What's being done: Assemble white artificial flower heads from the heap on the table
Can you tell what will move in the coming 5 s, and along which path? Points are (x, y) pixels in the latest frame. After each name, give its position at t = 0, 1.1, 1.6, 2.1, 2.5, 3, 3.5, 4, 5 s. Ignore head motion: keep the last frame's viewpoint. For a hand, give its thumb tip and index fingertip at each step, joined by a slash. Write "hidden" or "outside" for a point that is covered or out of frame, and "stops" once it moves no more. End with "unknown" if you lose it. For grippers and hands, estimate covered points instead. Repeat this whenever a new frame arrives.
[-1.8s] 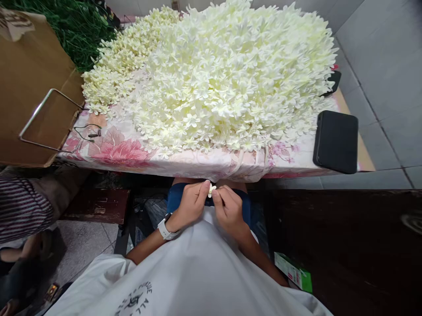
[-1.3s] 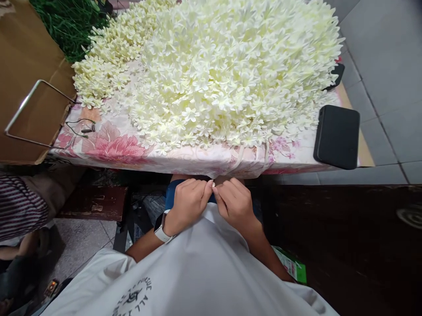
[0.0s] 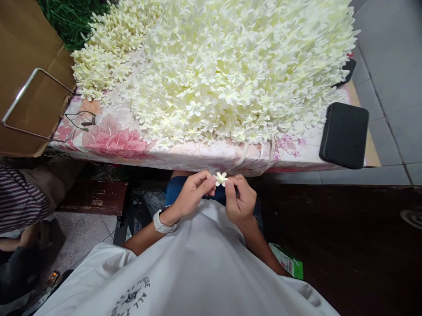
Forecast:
white artificial flower head: (221, 179) (215, 187) (214, 187) (219, 184) (217, 193) (218, 192) (220, 188) (217, 181) (222, 188)
left hand: (216, 177)/(212, 190) (218, 179)/(211, 191) (216, 178)/(210, 190) (219, 186)/(217, 187) (221, 188)/(216, 195) (224, 189)/(216, 193) (212, 189)/(216, 196) (218, 182)/(215, 186) (217, 192)/(217, 199)
right hand: (227, 185)/(222, 189) (219, 188)/(216, 197) (219, 189)/(218, 199) (223, 185)/(221, 197) (220, 188)/(223, 199) (228, 191)/(225, 203) (222, 184)/(220, 198) (221, 183)/(220, 188) (222, 185)/(223, 195)

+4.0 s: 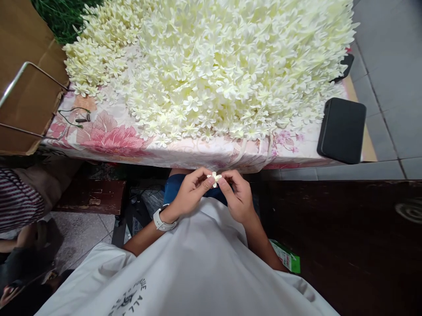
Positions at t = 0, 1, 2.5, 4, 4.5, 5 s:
white artificial flower head: (215, 178) (220, 185) (204, 187) (207, 180) (215, 173) (202, 168)
stack of white flower petals: hidden hidden hidden hidden (193, 172) (180, 183)
left hand: (216, 179)/(213, 183) (215, 189)/(216, 196) (215, 190)/(201, 187) (210, 180)/(213, 170) (195, 168)/(204, 160) (193, 182)/(204, 171)
right hand: (219, 180)/(218, 185) (220, 182)/(222, 191) (203, 195)/(208, 199) (216, 177)/(206, 180) (221, 172)/(216, 176) (204, 172)/(200, 161)

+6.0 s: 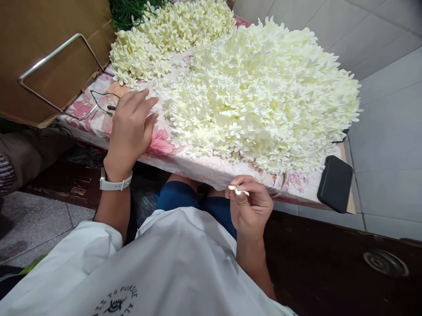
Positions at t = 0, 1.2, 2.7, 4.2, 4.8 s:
white artificial flower head: (238, 190) (242, 205) (236, 189) (278, 194) (268, 194)
left hand: (162, 119)/(152, 98) (236, 206)/(232, 210) (232, 191)/(232, 194) (263, 196)/(275, 192) (259, 191)/(261, 196)
right hand: (237, 192)/(239, 191) (250, 202)/(249, 199) (279, 189)/(274, 191) (282, 203)/(304, 206) (292, 200)/(295, 201)

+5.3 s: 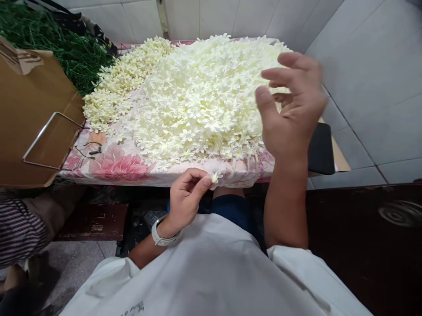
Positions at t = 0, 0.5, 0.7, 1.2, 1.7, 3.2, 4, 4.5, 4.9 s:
white artificial flower head: (215, 178) (213, 182) (214, 185) (217, 187) (218, 188) hidden hidden hidden hidden
stack of white flower petals: (119, 137) (119, 137) (119, 137) (119, 137) (119, 137) hidden hidden (118, 143) (110, 125)
left hand: (209, 179)/(209, 181) (219, 192)/(213, 190) (220, 193)/(214, 194) (215, 193)/(215, 195) (213, 194)/(218, 196) (148, 86)/(145, 77) (125, 142)/(126, 139) (124, 142)/(122, 139) (117, 125)/(116, 125)
right hand: (257, 90)/(259, 78) (215, 194)/(217, 191) (216, 193)/(217, 193) (219, 191)/(222, 196) (220, 192)/(220, 193) (278, 90)/(273, 93) (237, 217)/(238, 216) unknown

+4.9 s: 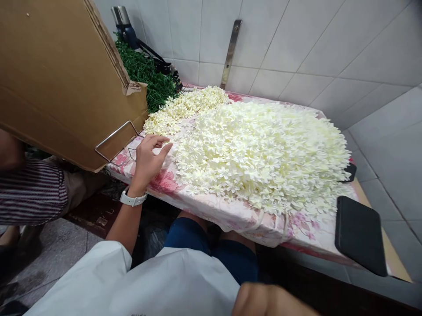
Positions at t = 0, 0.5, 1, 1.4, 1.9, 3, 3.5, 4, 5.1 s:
stack of white flower petals: (169, 142) (253, 102) (239, 98) (245, 93) (247, 100) (250, 101) (242, 100) (247, 97) (246, 98)
left hand: (173, 144)/(171, 142) (264, 88)/(243, 112) (242, 84)/(229, 111) (250, 92)/(239, 107) (248, 97)/(239, 110) (252, 100)/(244, 116) (247, 93)/(236, 113) (250, 94)/(242, 112) (247, 94)/(241, 112)

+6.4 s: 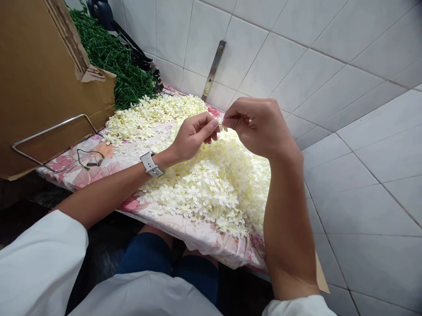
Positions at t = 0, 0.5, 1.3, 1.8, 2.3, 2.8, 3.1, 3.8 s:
stack of white flower petals: (220, 123) (219, 122) (222, 126) (219, 123) (215, 122) (214, 117) (215, 120) (213, 117)
left hand: (224, 121)/(216, 135) (222, 117)/(213, 132) (228, 126)/(218, 139) (221, 117)/(214, 133) (219, 115)/(210, 130) (218, 110)/(208, 128) (217, 110)/(208, 129) (216, 107)/(208, 127)
right hand: (229, 121)/(232, 130) (223, 123)/(229, 122) (238, 126)/(236, 132) (221, 118)/(228, 127) unknown

